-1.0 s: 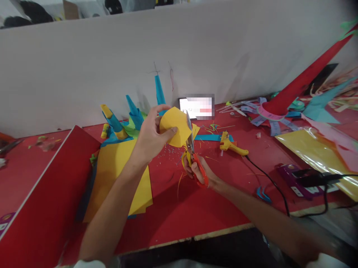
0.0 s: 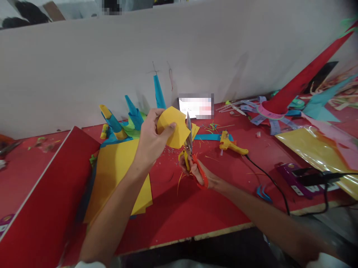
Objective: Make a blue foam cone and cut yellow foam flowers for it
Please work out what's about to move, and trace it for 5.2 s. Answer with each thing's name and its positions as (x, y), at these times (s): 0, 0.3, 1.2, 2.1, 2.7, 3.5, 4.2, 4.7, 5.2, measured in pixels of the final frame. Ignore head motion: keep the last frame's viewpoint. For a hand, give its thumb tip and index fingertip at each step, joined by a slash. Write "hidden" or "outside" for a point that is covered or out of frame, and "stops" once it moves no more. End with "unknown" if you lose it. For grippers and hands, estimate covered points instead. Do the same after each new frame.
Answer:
yellow foam flower cutout: (173, 127) (178, 131) (177, 131) (171, 131) (171, 132) (175, 134) (180, 135) stops
left hand: (177, 124)/(169, 116) (180, 128)/(175, 116) (177, 124)/(175, 113) (175, 127)/(169, 108) (176, 127)/(171, 109) (175, 128)/(177, 115) (180, 127)/(174, 115) (181, 125)/(171, 113) (181, 127)/(172, 108)
right hand: (191, 165)/(182, 165) (193, 163)/(185, 164) (191, 162)/(185, 165) (191, 163)/(184, 165) (188, 162)/(187, 164) (189, 162)/(187, 166) (191, 161)/(188, 166) (191, 161)/(190, 166) (191, 162)/(185, 164)

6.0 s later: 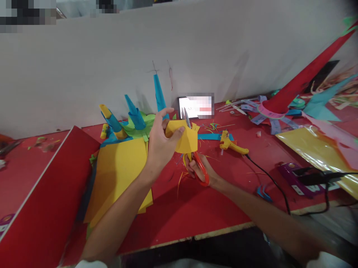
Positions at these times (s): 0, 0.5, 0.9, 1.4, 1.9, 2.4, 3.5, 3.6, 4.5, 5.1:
scissors with red and yellow handles: (192, 153) (193, 147) (191, 146) (191, 148) (193, 147) (208, 143) (193, 147) stops
yellow foam flower cutout: (182, 136) (177, 130) (171, 130) (169, 130) (174, 141) (186, 146) (173, 124) (171, 123) (169, 123) (176, 127)
left hand: (182, 128)/(175, 112) (177, 121)/(167, 107) (175, 121)/(166, 107) (173, 123)/(166, 108) (178, 136)/(179, 120) (192, 140)/(189, 128) (178, 123)/(173, 121) (176, 123)/(171, 120) (172, 122)/(169, 121) (181, 127)/(176, 126)
right hand: (190, 162)/(189, 166) (194, 158)/(186, 162) (194, 159)/(186, 163) (193, 160)/(185, 165) (184, 161)/(188, 165) (190, 154)/(199, 156) (193, 159)/(185, 162) (191, 160)/(185, 164) (189, 163)/(188, 166) (190, 161)/(189, 164)

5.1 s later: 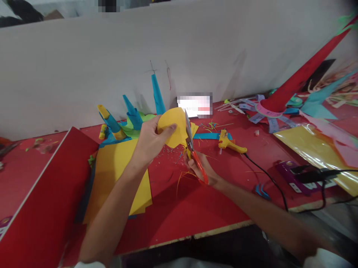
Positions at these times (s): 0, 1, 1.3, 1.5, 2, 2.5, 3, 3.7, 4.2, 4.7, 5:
yellow foam flower cutout: (173, 127) (181, 130) (182, 130) (183, 131) (185, 133) (186, 133) (187, 134) (174, 125) (165, 125) (165, 124) (165, 122)
left hand: (179, 127)/(173, 126) (186, 129)/(182, 127) (188, 130)/(181, 128) (187, 130)/(182, 130) (190, 131)/(185, 129) (191, 131)/(186, 130) (193, 131)/(187, 131) (177, 122)/(169, 116) (167, 118)/(161, 102) (166, 118)/(159, 95) (171, 122)/(158, 92)
right hand: (189, 160)/(188, 163) (187, 158)/(189, 164) (187, 156)/(190, 163) (187, 157)/(189, 164) (188, 158)/(190, 164) (188, 157)/(190, 164) (187, 159)/(189, 164) (195, 159)/(186, 162) (187, 164)/(184, 167) stops

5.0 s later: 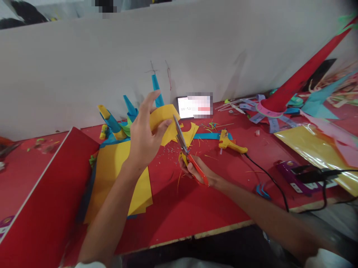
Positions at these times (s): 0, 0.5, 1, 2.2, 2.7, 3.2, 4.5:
yellow foam flower cutout: (166, 122) (169, 118) (165, 114) (171, 118) (171, 121) (169, 121) (173, 124)
left hand: (171, 122)/(158, 92) (173, 119)/(167, 114) (173, 124)/(161, 111) (184, 125)/(169, 117) (174, 125)/(162, 106) (174, 125)/(161, 108) (178, 129)/(169, 112)

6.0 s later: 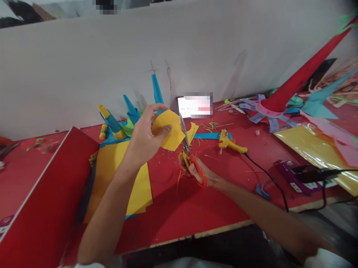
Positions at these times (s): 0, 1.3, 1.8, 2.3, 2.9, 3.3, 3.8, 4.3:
scissors with red and yellow handles: (187, 150) (190, 149) (192, 147) (189, 147) (159, 165) (143, 175) stops
yellow foam flower cutout: (169, 130) (177, 130) (176, 128) (166, 122) (173, 142) (170, 136) (185, 141) (181, 139)
left hand: (172, 130)/(168, 110) (177, 126)/(172, 114) (178, 123)/(169, 113) (168, 118)/(160, 105) (171, 141)/(170, 127) (168, 131)/(166, 118) (183, 142)/(178, 148) (187, 146)/(176, 153)
right hand: (189, 166)/(181, 166) (190, 162)/(184, 165) (193, 159)/(186, 163) (186, 158)/(180, 161) unknown

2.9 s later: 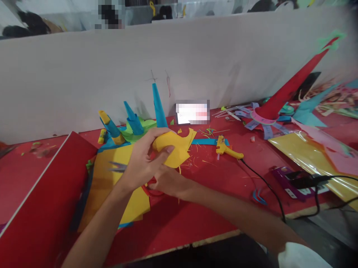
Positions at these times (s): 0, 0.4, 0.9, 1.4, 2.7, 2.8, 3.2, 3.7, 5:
scissors with red and yellow handles: (158, 171) (141, 180) stops
yellow foam flower cutout: (172, 148) (169, 142) (184, 146) (180, 145) (184, 147) (184, 148) (191, 145) (178, 142) (182, 142)
left hand: (171, 147)/(170, 134) (168, 137)/(165, 125) (182, 148)/(177, 153) (186, 152)/(175, 158) (174, 145)/(171, 151) (172, 144)/(170, 151) (183, 149)/(177, 143) (165, 140)/(164, 142) (169, 141)/(169, 141)

